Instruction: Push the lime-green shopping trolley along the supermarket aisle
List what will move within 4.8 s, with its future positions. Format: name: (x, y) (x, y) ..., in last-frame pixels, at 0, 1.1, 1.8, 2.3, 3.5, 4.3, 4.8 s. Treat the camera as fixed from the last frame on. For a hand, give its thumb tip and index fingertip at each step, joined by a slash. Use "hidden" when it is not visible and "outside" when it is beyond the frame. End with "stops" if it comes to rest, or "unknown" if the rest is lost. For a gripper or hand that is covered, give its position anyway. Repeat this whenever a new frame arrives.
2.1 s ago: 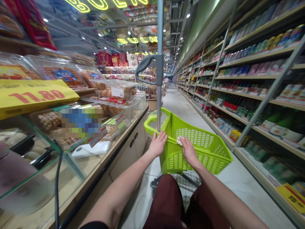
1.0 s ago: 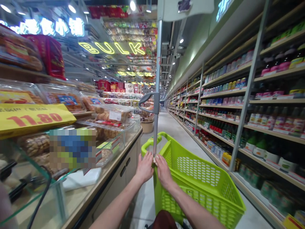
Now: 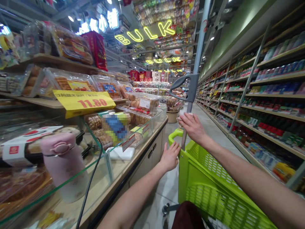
lime-green shopping trolley: (212, 181) (201, 162) (208, 163) (228, 179) (240, 180) (242, 184) (237, 180)
crumpled white wipe: (180, 120) (179, 113) (182, 138) (215, 176) (218, 166) (235, 180) (241, 184)
left hand: (178, 160)/(182, 147) (176, 147)/(176, 139) (180, 151)/(178, 143) (182, 153)/(180, 147) (195, 163)/(197, 152) (209, 174)/(212, 165) (214, 181)/(219, 169)
right hand: (185, 127)/(178, 122) (184, 120)/(177, 115) (190, 145)/(180, 141) (224, 185)/(214, 171) (228, 177)/(218, 164) (242, 187)/(233, 177) (253, 196)/(241, 181)

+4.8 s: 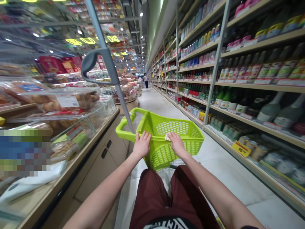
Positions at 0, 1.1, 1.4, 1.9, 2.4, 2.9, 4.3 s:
crumpled white wipe: (167, 137) (176, 135) (187, 134) (150, 134) (122, 119) (140, 151) (170, 150)
left hand: (149, 146)/(152, 136) (149, 143)/(153, 134) (149, 143)/(152, 133) (139, 144)/(142, 134) (129, 147)/(129, 135) (133, 162)/(136, 150) (161, 160)/(166, 149)
right hand: (173, 141)/(167, 135) (180, 140)/(175, 135) (191, 141)/(186, 133) (156, 137)/(149, 130) (126, 124)/(120, 121) (142, 157)/(137, 155) (173, 153)/(168, 150)

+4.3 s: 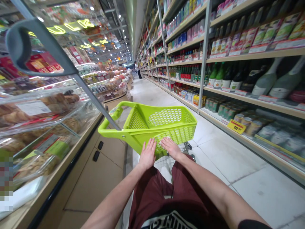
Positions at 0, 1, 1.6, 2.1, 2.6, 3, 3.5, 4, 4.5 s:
crumpled white wipe: (162, 142) (184, 135) (190, 136) (185, 126) (174, 125) (165, 142) (157, 147) (149, 142) (135, 138)
left hand: (153, 155)/(156, 142) (173, 146)/(178, 137) (177, 145)/(181, 136) (171, 144)/(175, 136) (163, 146)/(167, 137) (156, 151)/(161, 142) (148, 154)/(152, 143) (142, 154)/(144, 142) (130, 157)/(132, 144)
right hand: (165, 145)/(160, 143) (187, 140)/(182, 137) (195, 141)/(190, 136) (188, 133)/(184, 125) (181, 132)/(175, 125) (172, 145)/(165, 141) (162, 150)/(155, 146) (156, 147)/(149, 143) (142, 144)/(134, 141)

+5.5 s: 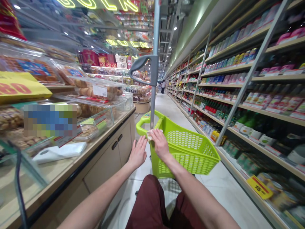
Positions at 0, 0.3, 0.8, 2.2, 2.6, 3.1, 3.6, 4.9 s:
lime-green shopping trolley: (179, 148) (180, 150) (177, 152) (179, 145) (178, 148) (174, 145) (168, 144) (168, 147)
crumpled white wipe: (150, 135) (147, 129) (150, 114) (169, 137) (168, 138) (177, 135) (188, 134) (187, 136)
left hand: (144, 152)/(147, 140) (144, 133)/(145, 121) (143, 138)/(147, 129) (165, 142)/(164, 131) (162, 138)/(163, 127) (171, 141)/(167, 134) (178, 143)/(174, 133) (162, 144)/(164, 131)
right hand: (155, 141)/(151, 134) (151, 135)/(145, 130) (151, 123)/(145, 119) (172, 145)/(167, 136) (174, 146)/(168, 136) (181, 142)/(177, 133) (193, 142)/(187, 135) (190, 141)/(186, 134)

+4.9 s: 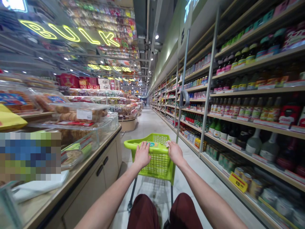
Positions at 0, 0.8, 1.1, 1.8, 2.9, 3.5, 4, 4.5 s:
crumpled white wipe: (168, 144) (156, 145) (152, 142) (156, 144) (145, 140) (144, 141) (149, 141) (143, 141)
left hand: (149, 156)/(149, 144) (153, 148)/(155, 143) (151, 146)/(152, 142) (152, 150)/(158, 143) (142, 146)/(144, 142) (142, 146)/(143, 142) (147, 148)/(150, 140) (142, 145)/(145, 141)
right hand: (171, 148)/(167, 143) (162, 143)/(164, 136) (161, 146)/(161, 138) (164, 155)/(163, 144) (164, 151)/(160, 140) unknown

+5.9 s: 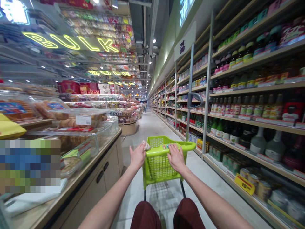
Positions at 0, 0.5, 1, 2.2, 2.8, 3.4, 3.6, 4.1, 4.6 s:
lime-green shopping trolley: (163, 160) (164, 160) (165, 160) (160, 159) (155, 161) (158, 161) (157, 161) (157, 159) (151, 156)
crumpled white wipe: (146, 146) (146, 147) (156, 144) (175, 145) (161, 141) (154, 147) (155, 148) (154, 146) (162, 143)
left hand: (144, 151)/(148, 145) (145, 151)/(148, 146) (157, 150)/(157, 142) (147, 154)/(147, 150) (140, 155)/(142, 150) (148, 156)/(148, 152) (149, 156)/(149, 151) (150, 154)/(150, 151) (158, 154)/(156, 150)
right hand: (169, 153)/(168, 146) (170, 155)/(168, 146) (157, 149)/(159, 141) (178, 151)/(171, 145) (163, 150)/(157, 144) (157, 151)/(152, 144) (160, 154)/(153, 148) (160, 155)/(151, 151) (167, 149)/(160, 146)

